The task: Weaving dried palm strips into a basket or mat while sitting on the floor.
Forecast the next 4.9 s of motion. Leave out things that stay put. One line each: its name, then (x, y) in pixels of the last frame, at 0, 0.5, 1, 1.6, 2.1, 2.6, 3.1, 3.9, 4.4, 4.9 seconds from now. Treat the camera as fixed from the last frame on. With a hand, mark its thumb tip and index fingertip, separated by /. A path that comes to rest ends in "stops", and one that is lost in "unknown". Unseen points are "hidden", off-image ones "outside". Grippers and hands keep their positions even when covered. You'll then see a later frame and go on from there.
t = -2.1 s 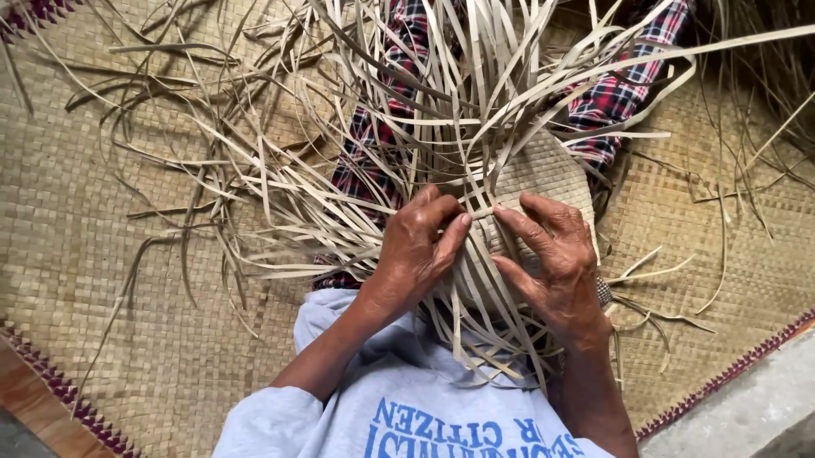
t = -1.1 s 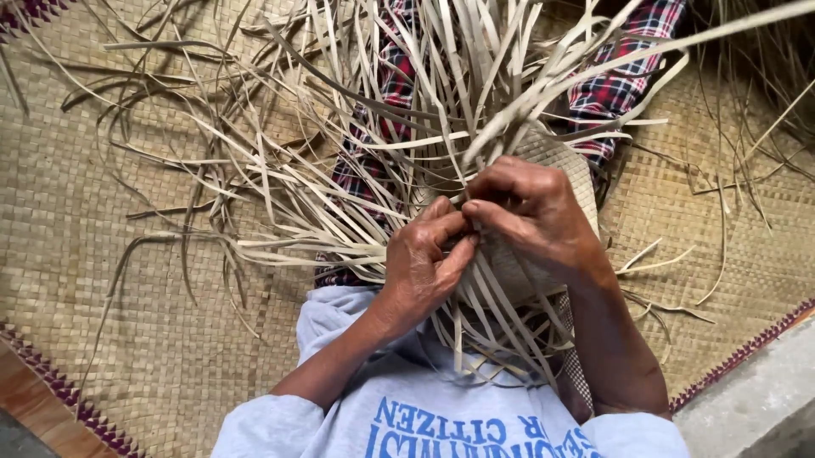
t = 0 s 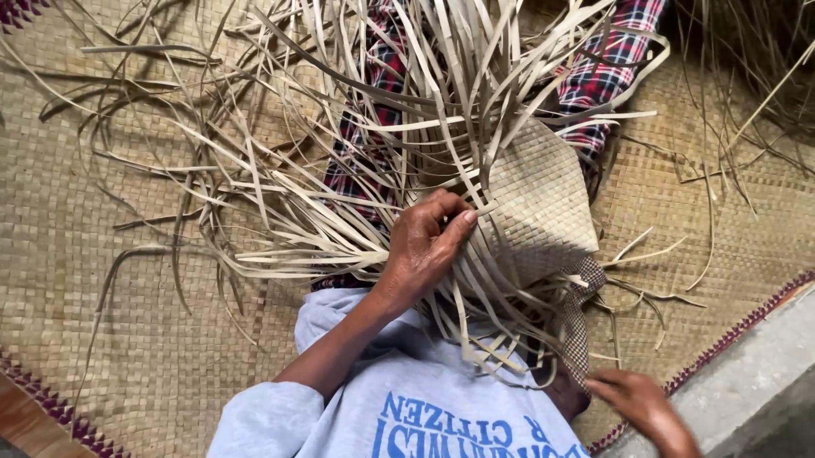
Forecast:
left hand: (472, 214)/(471, 227) (481, 218)/(483, 229) (480, 222)/(481, 228) (470, 219)/(470, 221) (474, 219)/(475, 223) (473, 210)/(474, 217) (483, 212)/(482, 223) (481, 213)/(486, 203) (480, 208)/(478, 214) (483, 204)/(472, 201)
right hand: (591, 377)/(591, 376) (527, 262)/(536, 282) (500, 254)/(500, 256) (507, 239)/(485, 196) (473, 195)/(482, 200) (536, 270)/(539, 265) (506, 243)/(500, 239) (477, 196)/(492, 204) (510, 259)/(503, 251) unknown

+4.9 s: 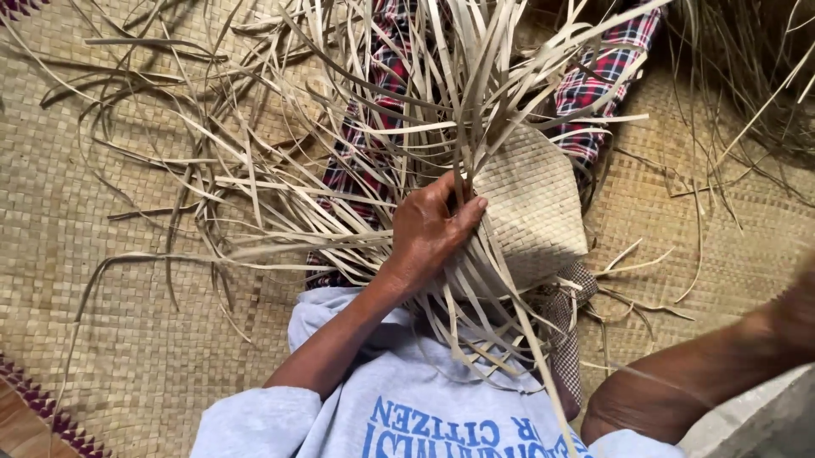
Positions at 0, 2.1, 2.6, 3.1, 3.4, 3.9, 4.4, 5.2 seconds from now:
left hand: (482, 201)/(471, 198) (476, 185)/(418, 129) (481, 220)/(481, 215) (481, 208)/(470, 203) (452, 200)/(450, 207) (462, 210)/(459, 223) (469, 220)/(466, 235) (467, 226)/(470, 238)

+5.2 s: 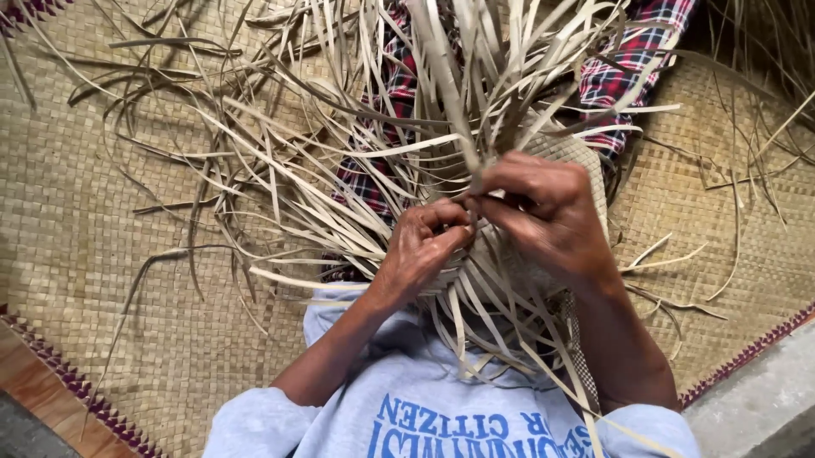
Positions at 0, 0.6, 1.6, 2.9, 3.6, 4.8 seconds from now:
left hand: (475, 234)/(478, 247) (479, 219)/(478, 239) (472, 213)/(477, 230) (477, 204)/(476, 224) (487, 203)/(489, 221) (488, 208)/(489, 197)
right hand: (469, 205)/(470, 205) (531, 305)/(516, 309) (485, 188)/(471, 182) (499, 227)/(496, 232) (499, 207)/(493, 206) (497, 174)/(487, 172)

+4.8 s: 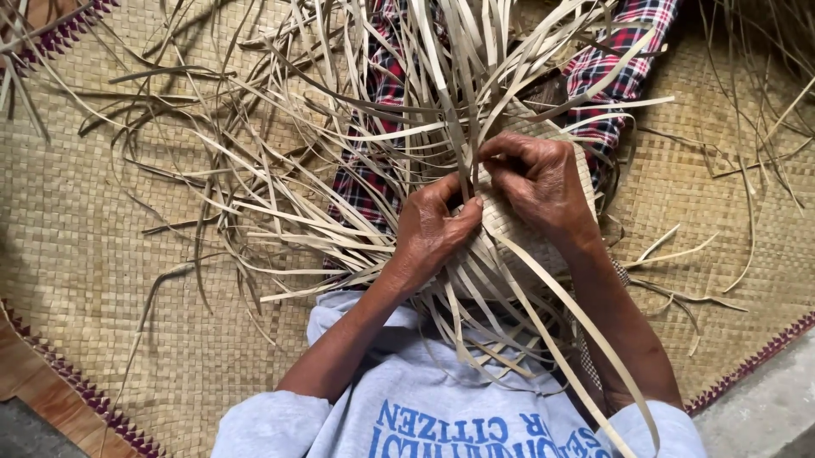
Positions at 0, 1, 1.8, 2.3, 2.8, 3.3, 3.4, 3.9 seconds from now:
left hand: (477, 203)/(479, 193) (481, 192)/(489, 197) (458, 185)/(451, 208) (439, 210)/(450, 209) (461, 206)/(465, 218) (464, 211)/(470, 216) (465, 213)/(469, 216) (455, 218)/(459, 229)
right hand: (485, 168)/(474, 167) (464, 180)/(473, 183) (395, 247)/(392, 246) (516, 194)/(505, 175) (491, 215)/(476, 198) (462, 199)/(466, 190) (463, 197)/(463, 194) (459, 197)/(460, 194)

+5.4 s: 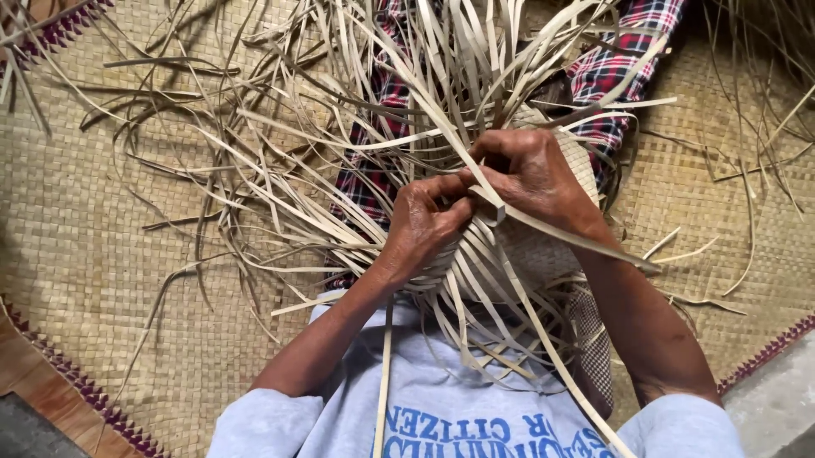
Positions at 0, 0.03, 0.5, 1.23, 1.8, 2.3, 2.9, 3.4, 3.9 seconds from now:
left hand: (480, 200)/(481, 207) (480, 200)/(481, 207) (474, 193)/(473, 206) (473, 198)/(454, 203) (476, 201)/(460, 190) (473, 201)/(463, 211) (483, 203)/(468, 216) (478, 201)/(467, 212) (469, 201)/(460, 197)
right hand: (459, 173)/(470, 172) (460, 176)/(473, 176) (486, 213)/(481, 209) (690, 84)/(637, 168) (477, 209)/(481, 196) outside (489, 189)/(496, 190) (695, 215)/(692, 216) unknown

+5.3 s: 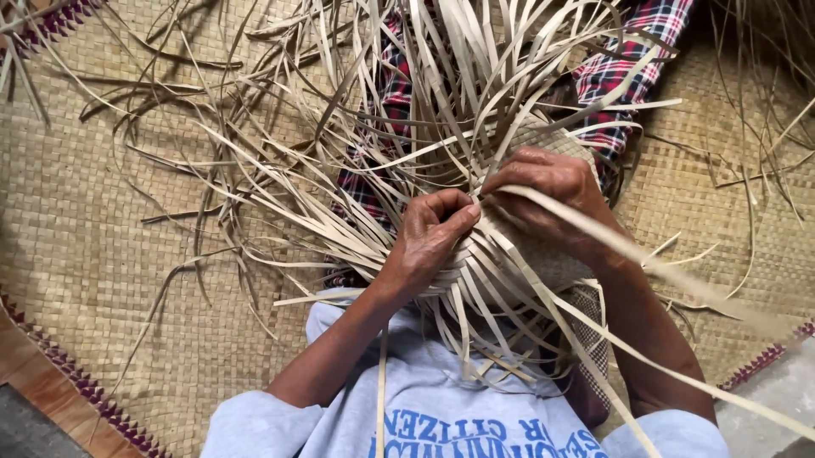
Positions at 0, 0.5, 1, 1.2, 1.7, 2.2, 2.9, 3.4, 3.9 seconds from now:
left hand: (476, 209)/(479, 227) (477, 215)/(483, 226) (479, 208)/(478, 228) (482, 209)/(480, 229) (478, 205)/(480, 225) (477, 201)/(477, 223) (467, 200)/(473, 209) (462, 204)/(473, 211) (472, 192)/(469, 211)
right hand: (488, 201)/(483, 198) (474, 200)/(475, 195) (495, 229)/(495, 224) (501, 221)/(503, 208) (487, 172)/(510, 184) (491, 197)/(488, 202) (497, 209)/(484, 188) (471, 183)/(471, 178) (525, 232)/(515, 237)

